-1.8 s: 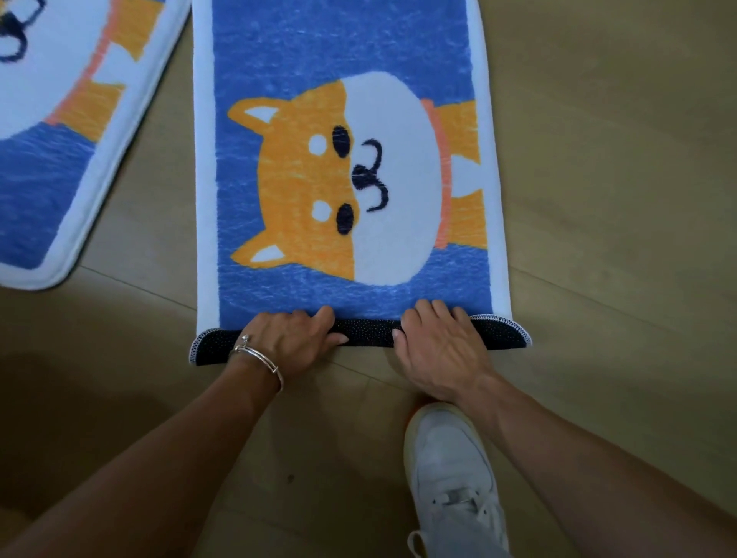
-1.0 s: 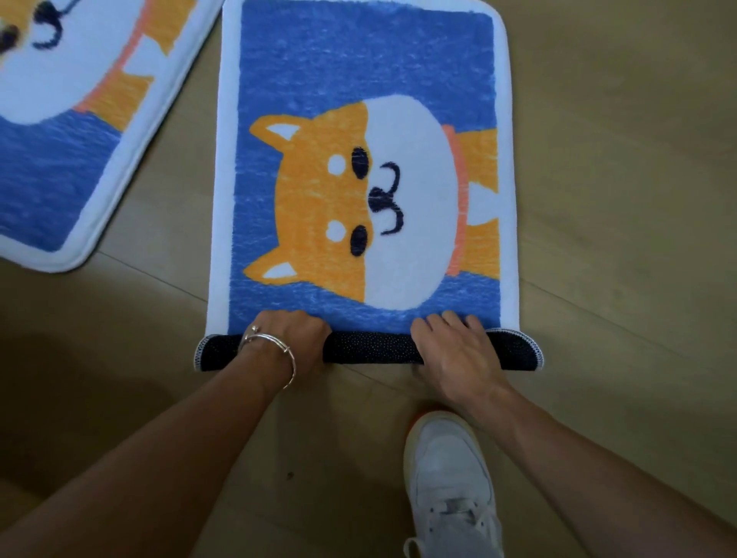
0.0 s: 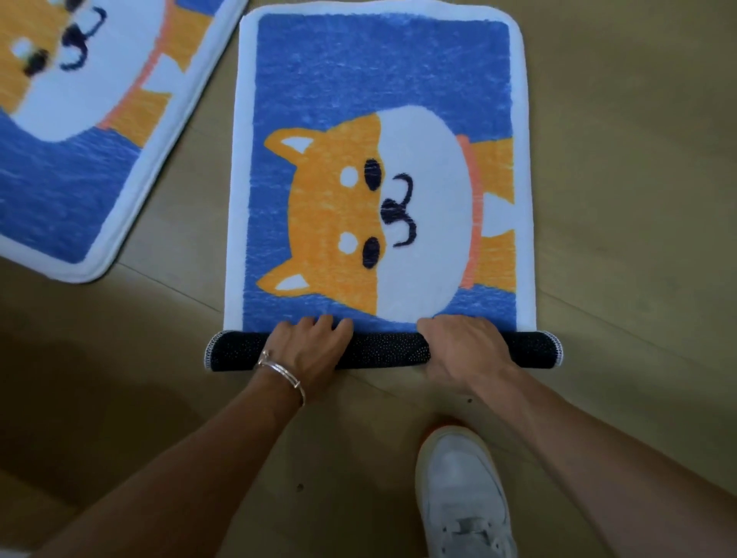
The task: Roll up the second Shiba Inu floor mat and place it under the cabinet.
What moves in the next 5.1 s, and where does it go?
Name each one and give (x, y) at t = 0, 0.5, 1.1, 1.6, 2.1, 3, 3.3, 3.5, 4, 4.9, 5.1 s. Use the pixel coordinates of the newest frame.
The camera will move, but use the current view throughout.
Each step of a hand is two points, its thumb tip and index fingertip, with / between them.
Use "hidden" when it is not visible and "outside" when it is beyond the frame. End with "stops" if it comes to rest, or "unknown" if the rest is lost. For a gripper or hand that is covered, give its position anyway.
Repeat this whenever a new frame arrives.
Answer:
blue Shiba Inu floor mat: (382, 205) (384, 206) (383, 205) (381, 212) (378, 218) (378, 217) (378, 219) (378, 219) (376, 215) (378, 239) (377, 241)
left hand: (332, 351)/(341, 323) (341, 344)/(355, 321) (356, 338)/(359, 320) (392, 358)/(370, 338) (370, 348)/(374, 325) (363, 345)/(367, 312) (362, 355)/(378, 314) (356, 360)/(374, 308) (353, 342)/(364, 303) (368, 365)/(385, 315) (368, 367)/(379, 325)
right hand: (432, 346)/(428, 339) (436, 347)/(427, 336) (449, 369)/(432, 341) (431, 355)/(419, 333) (436, 363)/(416, 336) (395, 358)/(412, 324) (408, 361)/(427, 326) (408, 361)/(427, 327) (403, 338)/(407, 308) (410, 357)/(404, 331) (444, 373)/(425, 340)

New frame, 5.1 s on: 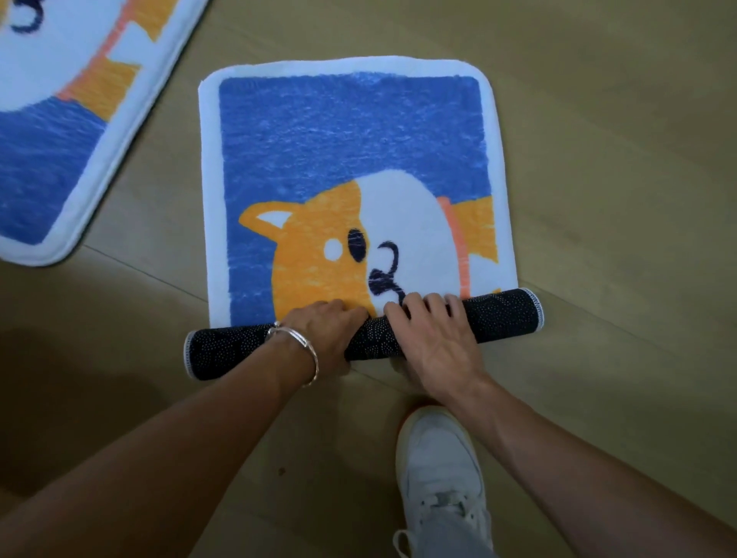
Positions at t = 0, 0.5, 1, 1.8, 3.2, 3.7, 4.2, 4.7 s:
blue Shiba Inu floor mat: (359, 228) (363, 225) (369, 232) (368, 230) (368, 243) (363, 252) (362, 244) (363, 268)
left hand: (350, 353)/(361, 312) (349, 345)/(360, 299) (347, 352)/(370, 304) (333, 337)/(352, 287) (338, 339)/(355, 291) (341, 334)/(355, 281) (346, 320)/(360, 256) (340, 336)/(354, 269)
right hand: (424, 358)/(406, 326) (426, 340)/(399, 309) (415, 346)/(398, 319) (393, 350)/(382, 303) (377, 331)/(373, 293) (381, 355)/(381, 294) (390, 329)/(384, 270) (379, 335)/(380, 282)

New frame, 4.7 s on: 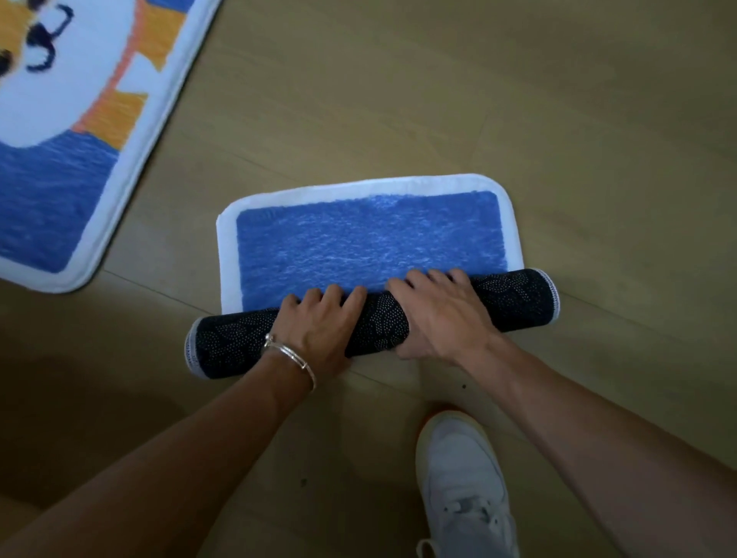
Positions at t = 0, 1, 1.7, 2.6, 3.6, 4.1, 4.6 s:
blue Shiba Inu floor mat: (372, 276) (368, 284) (363, 317) (362, 329) hidden hidden hidden
left hand: (353, 344)/(364, 278) (357, 319)/(353, 269) (362, 357)/(358, 283) (339, 361)/(353, 286) unknown
right hand: (391, 342)/(390, 289) (379, 325)/(384, 265) (359, 358)/(373, 292) (371, 373)/(377, 300) unknown

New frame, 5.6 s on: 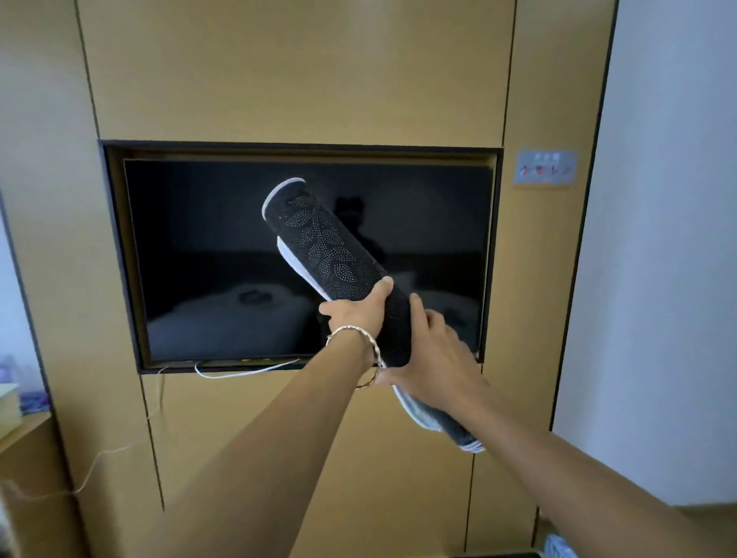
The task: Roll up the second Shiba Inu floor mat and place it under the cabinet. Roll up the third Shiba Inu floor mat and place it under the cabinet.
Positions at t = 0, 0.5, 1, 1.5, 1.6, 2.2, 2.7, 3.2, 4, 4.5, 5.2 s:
blue Shiba Inu floor mat: (371, 308) (423, 310) (426, 336) (449, 371) (446, 382) (427, 483) outside outside (403, 543) (403, 543) hidden
left hand: (397, 268)/(351, 300) (411, 307)/(395, 324) (401, 359)/(419, 319) (433, 390)/(440, 354) (435, 400)/(438, 365) (410, 499)/(416, 470) outside/(390, 548) outside (388, 518)/(384, 510) (361, 378)/(353, 378) (294, 333)/(277, 334)
right hand: (370, 378)/(411, 289) (437, 348)/(444, 292) (450, 358)/(438, 317) (472, 386)/(454, 356) (471, 397)/(454, 368) (451, 494)/(436, 470) outside/(414, 550) outside (394, 516)/(390, 512) (366, 385)/(367, 389) (304, 321)/(320, 328)

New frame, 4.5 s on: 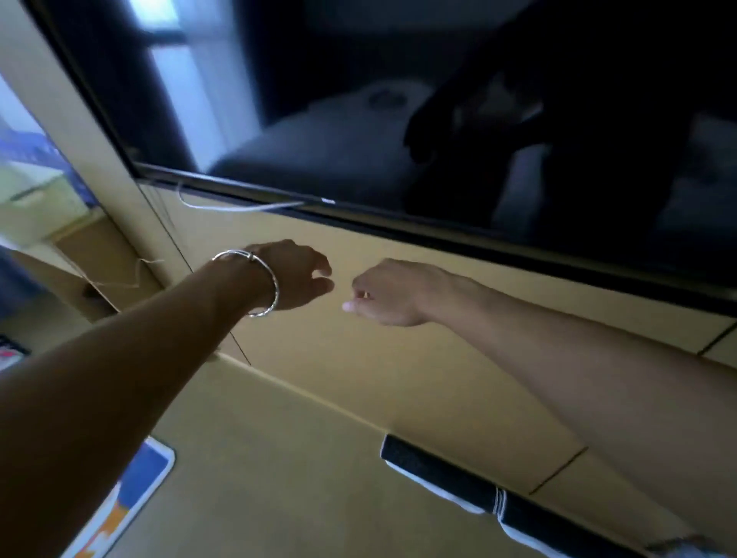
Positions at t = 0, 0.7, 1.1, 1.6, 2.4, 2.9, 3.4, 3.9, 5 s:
blue Shiba Inu floor mat: (121, 500) (121, 500) (121, 500) (121, 500) (121, 500) (121, 500) (121, 500) (111, 496) (158, 487)

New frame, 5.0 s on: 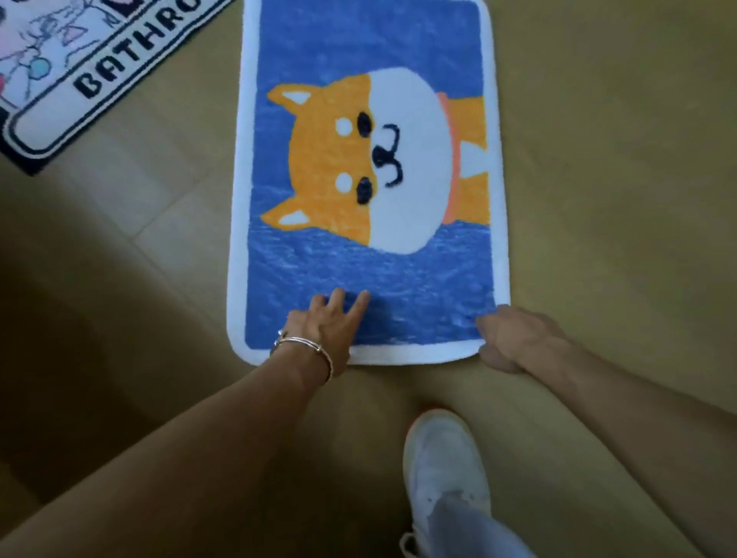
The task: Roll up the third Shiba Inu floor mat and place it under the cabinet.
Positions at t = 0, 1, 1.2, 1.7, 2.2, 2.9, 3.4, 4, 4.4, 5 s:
blue Shiba Inu floor mat: (371, 164) (373, 165) (379, 174) (376, 194) (378, 191) (375, 227) (373, 239) (372, 244) (372, 244) (380, 245)
left hand: (345, 344)/(366, 281) (354, 358)/(362, 326) (363, 332)/(367, 324) (399, 326)/(390, 314) (372, 346)/(368, 317) (372, 366)/(369, 342) (357, 381)/(365, 355) (354, 386)/(348, 367) (336, 370)/(348, 343) (343, 376)/(352, 347)
right hand: (482, 345)/(481, 331) (413, 344)/(405, 336) (422, 327)/(424, 322) (444, 365)/(431, 352) (428, 334)/(424, 328) (432, 374)/(426, 351) (437, 385)/(429, 381) (442, 386)/(433, 377) (444, 389)/(434, 376) (456, 389)/(448, 376)

